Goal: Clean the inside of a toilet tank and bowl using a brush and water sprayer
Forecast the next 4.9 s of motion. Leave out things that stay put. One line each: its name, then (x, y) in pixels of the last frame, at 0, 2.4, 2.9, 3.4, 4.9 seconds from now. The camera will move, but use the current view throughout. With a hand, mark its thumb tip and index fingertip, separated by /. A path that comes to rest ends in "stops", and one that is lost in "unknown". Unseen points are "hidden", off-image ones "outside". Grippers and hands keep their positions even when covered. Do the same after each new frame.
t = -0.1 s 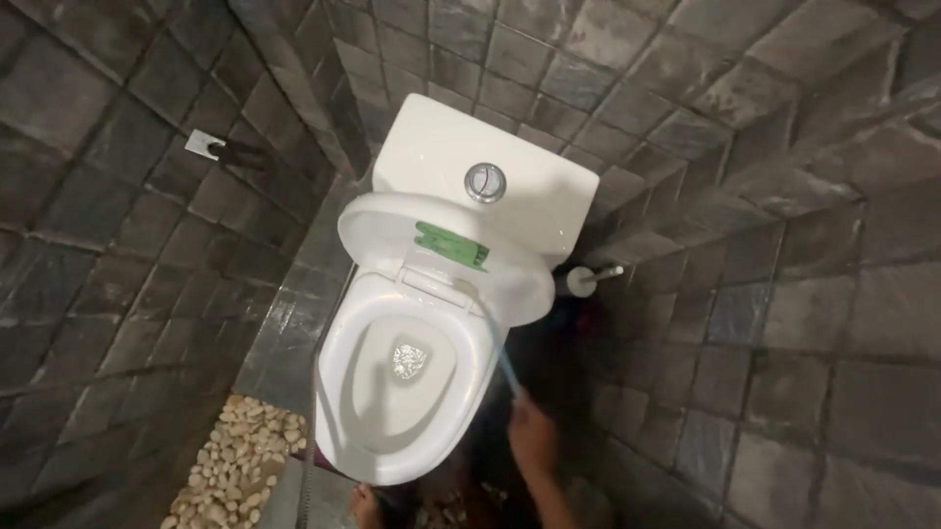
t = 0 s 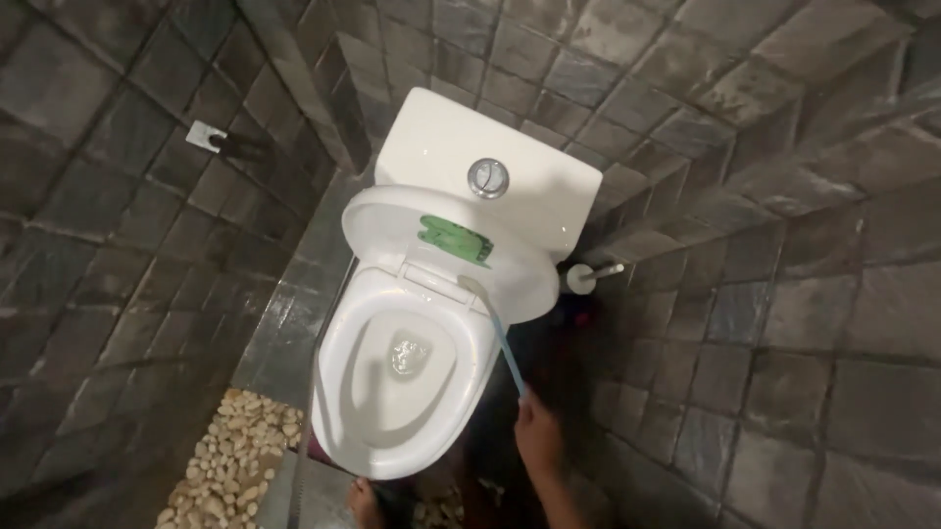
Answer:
blue-handled toilet brush: (504, 347) (387, 407) (356, 352) (326, 345) (473, 408)
chrome handheld water sprayer: hidden hidden (187, 503) (188, 484) (329, 395)
right hand: (521, 405)/(521, 385) (403, 476)/(397, 465) (335, 426)/(345, 420) (332, 364)/(313, 383) (442, 466)/(469, 440)

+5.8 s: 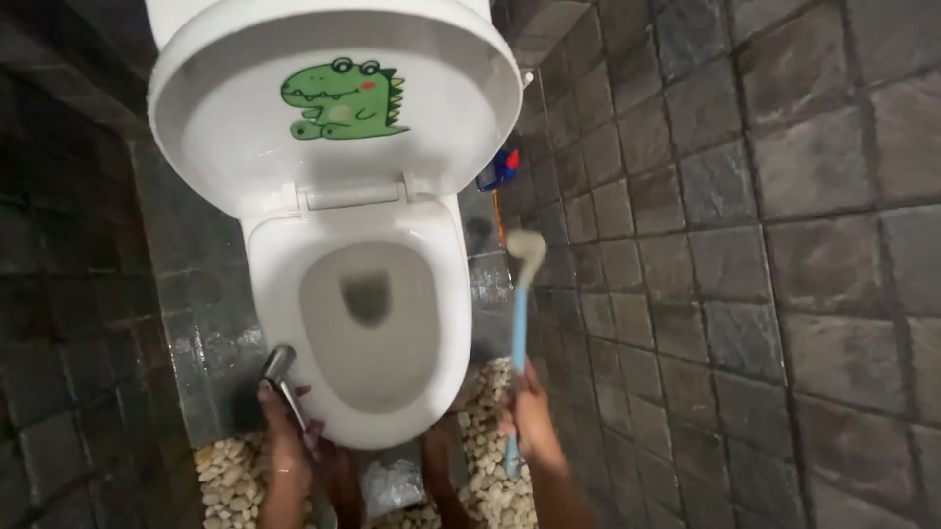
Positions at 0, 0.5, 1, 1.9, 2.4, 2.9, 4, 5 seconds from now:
blue-handled toilet brush: (519, 341) (517, 326) (461, 363) (486, 323) (488, 382) (481, 413) (457, 416) (476, 404)
chrome handheld water sprayer: (287, 397) (41, 193) (124, 63) (409, 368) (339, 346) (376, 380) (336, 389) (350, 387)
white toilet seat: (360, 323) (360, 192) (372, 103) (355, 143) stops
left hand: (262, 389)/(303, 389) outside/(103, 209) (8, 78)/(161, 73) (400, 397)/(422, 404) (378, 353)/(362, 340) (357, 386)/(389, 409) (314, 385)/(354, 408) (333, 387)/(364, 405)
right hand: (516, 369)/(512, 353) (523, 372)/(525, 336) (477, 405)/(465, 386) (496, 356)/(488, 343) (549, 442)/(519, 414) (580, 487)/(541, 469) (516, 481)/(500, 439) (528, 497)/(520, 438)

